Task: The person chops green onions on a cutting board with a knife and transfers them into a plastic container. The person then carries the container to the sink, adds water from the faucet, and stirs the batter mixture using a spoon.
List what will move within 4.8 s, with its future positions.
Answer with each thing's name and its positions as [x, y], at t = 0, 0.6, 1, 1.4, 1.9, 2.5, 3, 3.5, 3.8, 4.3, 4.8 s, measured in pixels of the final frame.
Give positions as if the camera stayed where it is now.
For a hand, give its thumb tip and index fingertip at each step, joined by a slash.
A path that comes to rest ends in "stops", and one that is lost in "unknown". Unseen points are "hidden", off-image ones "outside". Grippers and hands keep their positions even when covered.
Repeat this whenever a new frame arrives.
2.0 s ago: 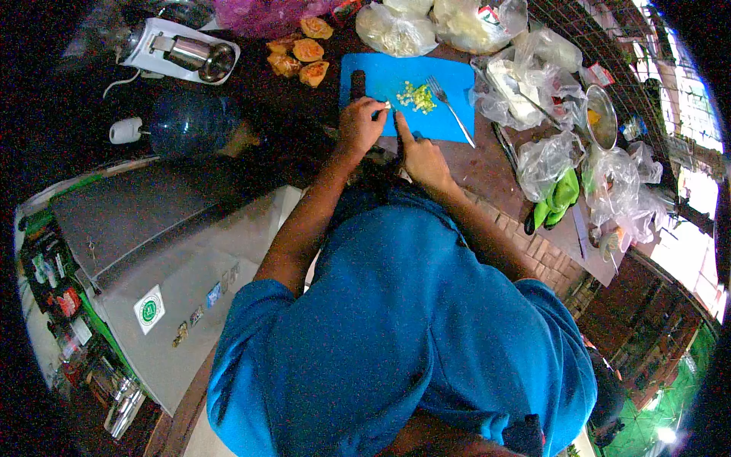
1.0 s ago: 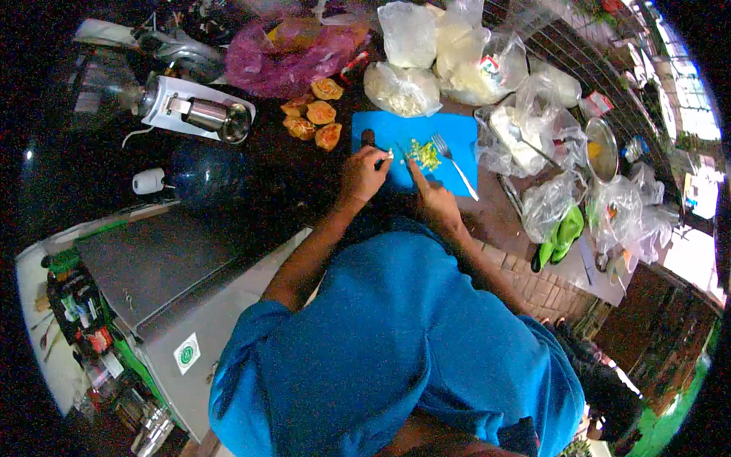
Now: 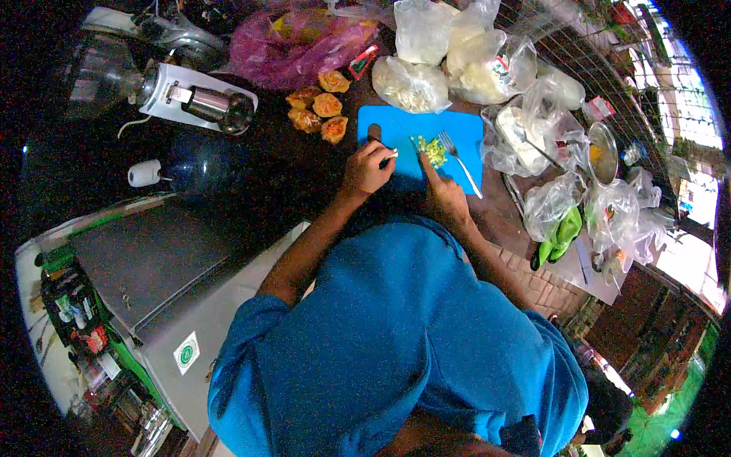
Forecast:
left hand: [394, 159]/[390, 154] [400, 156]/[397, 153] [402, 154]/[399, 150] stops

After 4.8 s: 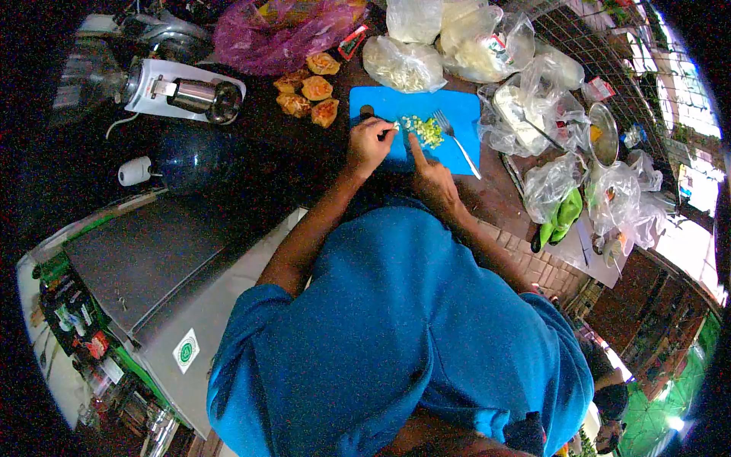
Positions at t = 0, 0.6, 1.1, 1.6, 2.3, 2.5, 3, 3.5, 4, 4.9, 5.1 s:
knife with blue blade: [408, 130] [399, 129] [404, 133] [400, 130] [407, 127] [396, 129] [408, 131] [415, 127] [418, 131] [452, 141] [453, 139]
left hand: [395, 130]/[392, 126] [394, 130]/[391, 127] [391, 130]/[387, 125] [391, 135]/[388, 127] [386, 136]/[384, 130] [386, 137]/[387, 130] [385, 136]/[382, 131] [384, 134]/[382, 127] [406, 154]/[426, 137] [417, 131]/[422, 119] [419, 129]/[424, 119]
right hand: [423, 173]/[414, 137] [411, 169]/[403, 133] [417, 172]/[413, 139] [414, 168]/[408, 136] [418, 165]/[413, 130] [415, 168]/[403, 135] [420, 174]/[414, 139] [427, 167]/[422, 132] [421, 178]/[428, 145] [470, 183]/[467, 158] [470, 181]/[467, 158]

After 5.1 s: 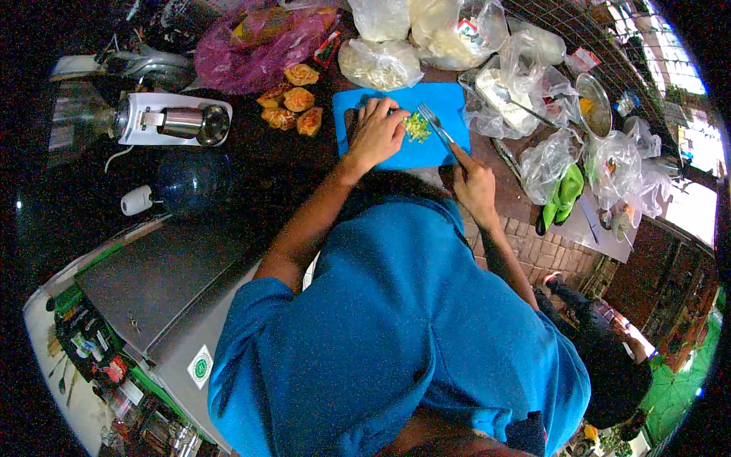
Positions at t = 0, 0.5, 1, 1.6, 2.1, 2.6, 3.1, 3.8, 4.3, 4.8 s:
knife with blue blade: [437, 130] [436, 133] [440, 130] [438, 121] [431, 113] [422, 111] [431, 112] [446, 137] [431, 138] [428, 138]
metal fork: [441, 127] [441, 127] [441, 127] [441, 127] [441, 127] [441, 127] [441, 127] [452, 118] [466, 116] [466, 116]
left hand: [401, 125]/[406, 114] [418, 147]/[434, 128] [405, 139]/[411, 121] [385, 126]/[393, 98] [383, 129]/[388, 111] [392, 132]/[388, 121] [393, 132]/[394, 121] [403, 140]/[402, 121] [407, 136]/[409, 121] [409, 141]/[408, 124]
right hand: [461, 170]/[454, 147] [459, 165]/[450, 139] [460, 161]/[454, 140] [456, 146]/[452, 130] [454, 132]/[449, 121] [456, 123]/[447, 111] [470, 130]/[459, 115] [466, 159]/[465, 146] [449, 156]/[447, 143] [447, 157]/[443, 143]

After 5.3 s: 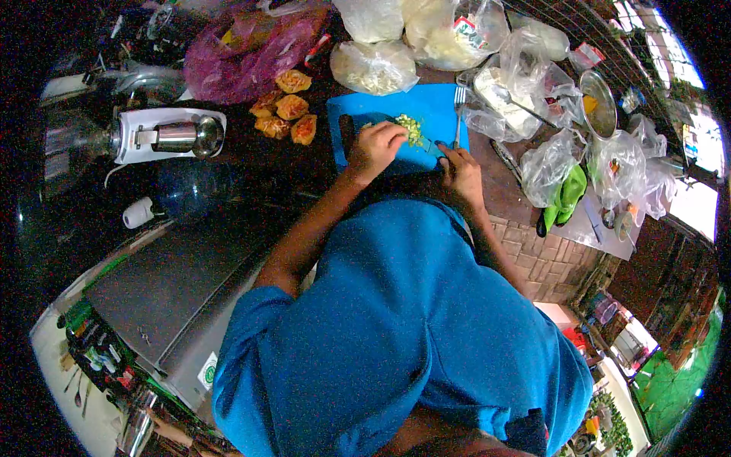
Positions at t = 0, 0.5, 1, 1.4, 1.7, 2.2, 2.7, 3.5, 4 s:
knife with blue blade: [424, 142] [437, 141] [449, 137] [474, 129] [522, 124] [526, 124] [528, 128] [527, 131] [545, 141]
pile of chopped green onions: [409, 130] [415, 129] [431, 125] [462, 117] [516, 113] [513, 116] [403, 126] stops
left hand: [406, 137]/[404, 131] [400, 126]/[399, 120] [400, 122]/[396, 116] [412, 122]/[410, 111] [427, 119]/[424, 112] [441, 110]/[439, 100] [509, 145]/[530, 128] [494, 93]/[491, 82] [465, 88]/[462, 77]
right hand: [445, 160]/[441, 146] [459, 160]/[456, 146] [470, 159]/[467, 144] [496, 154]/[494, 140] [534, 147]/[536, 135] [541, 157]/[543, 136] [542, 151]/[542, 140] [543, 156]/[546, 147] [554, 160]/[557, 153]

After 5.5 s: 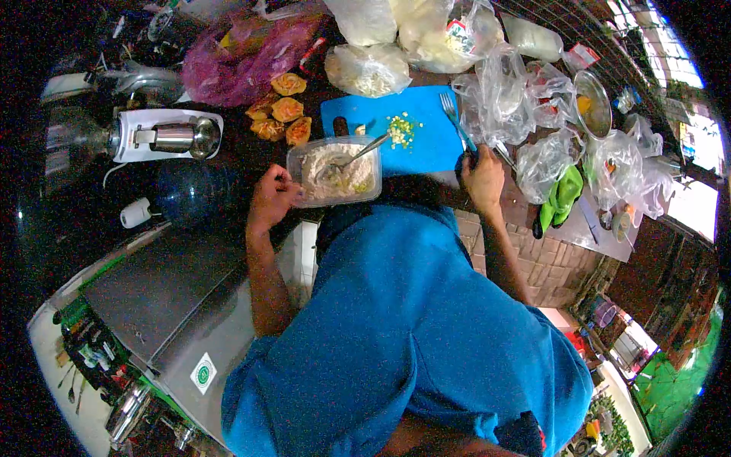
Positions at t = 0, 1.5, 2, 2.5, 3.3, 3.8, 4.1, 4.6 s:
blue cutting board: [393, 131] [393, 131] [393, 131] [389, 128] [372, 163] [336, 209] [326, 219] [328, 218]
knife with blue blade: [463, 133] [523, 101] [485, 122] [483, 153] [503, 139] [474, 140] [456, 117] [475, 135]
clear plastic container of flour: [335, 171] [376, 183] [405, 196] [441, 188] [452, 167] [421, 145] [403, 129] [406, 131]
metal spoon: [359, 154] [397, 168] [417, 178] [456, 174] [471, 156] [441, 138] [422, 121] [425, 124]
green onion stalk piece: [361, 129] [361, 129] [361, 129] [361, 129] [339, 174] [300, 229] [291, 242] [292, 239]
pile of chopped green onions: [401, 130] [401, 130] [401, 130] [401, 130] [377, 164] [338, 215] [327, 227] [330, 228]
left hand: [296, 186]/[288, 180] [335, 199]/[326, 194] [373, 226]/[366, 223] [358, 180]/[337, 181] [337, 208]/[328, 198] [295, 257]/[294, 250] [292, 269]/[288, 264] [287, 266]/[285, 260]
right hand: [467, 157]/[478, 155] [504, 123]/[508, 120] [477, 149]/[479, 146] [472, 177]/[464, 167] [487, 162]/[484, 151] [459, 139]/[456, 138] [436, 127]/[439, 122] [473, 161]/[465, 160]

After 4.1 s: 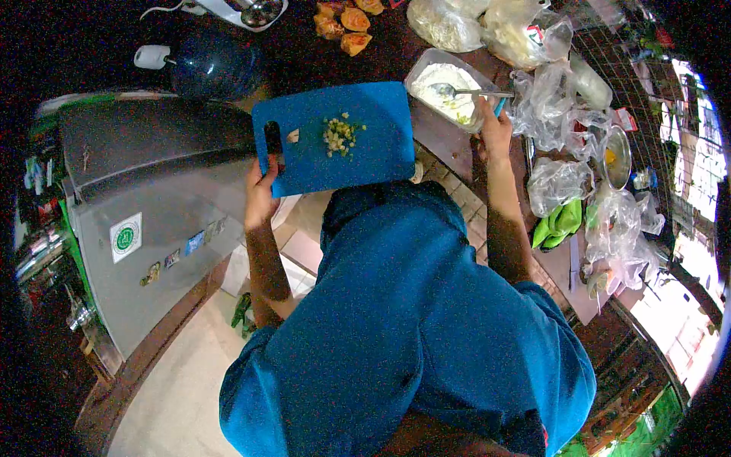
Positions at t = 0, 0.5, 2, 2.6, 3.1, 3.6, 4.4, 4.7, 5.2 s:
blue cutting board: [336, 137] [338, 136] [389, 124] [385, 125] [380, 126] [378, 127] [360, 120] [353, 116] [325, 123]
knife with blue blade: [501, 104] [517, 119] [457, 126] [453, 121] [434, 117] [470, 112] [477, 120] [500, 125] [501, 106]
green onion stalk piece: [294, 136] [295, 133] [356, 105] [353, 104] [350, 103] [345, 103] [321, 99] [311, 99] [288, 111]
pile of chopped green onions: [339, 135] [342, 135] [407, 117] [448, 97] [472, 90] [472, 90] [472, 90] [472, 90] [451, 94]
left hand: [279, 166]/[277, 159] [275, 160]/[275, 154] [322, 120]/[324, 118] [319, 121]/[320, 116] [313, 121]/[317, 117] [307, 121]/[308, 116] [286, 120]/[289, 116] [277, 123]/[280, 115] [257, 133]/[259, 124]
right hand: [481, 102]/[483, 102] [506, 139]/[497, 139] [483, 147]/[486, 138] [471, 144]/[473, 135] [457, 148]/[451, 129] [485, 144]/[486, 120] [493, 146]/[494, 134] [492, 145]/[496, 139] [492, 117]/[499, 122]

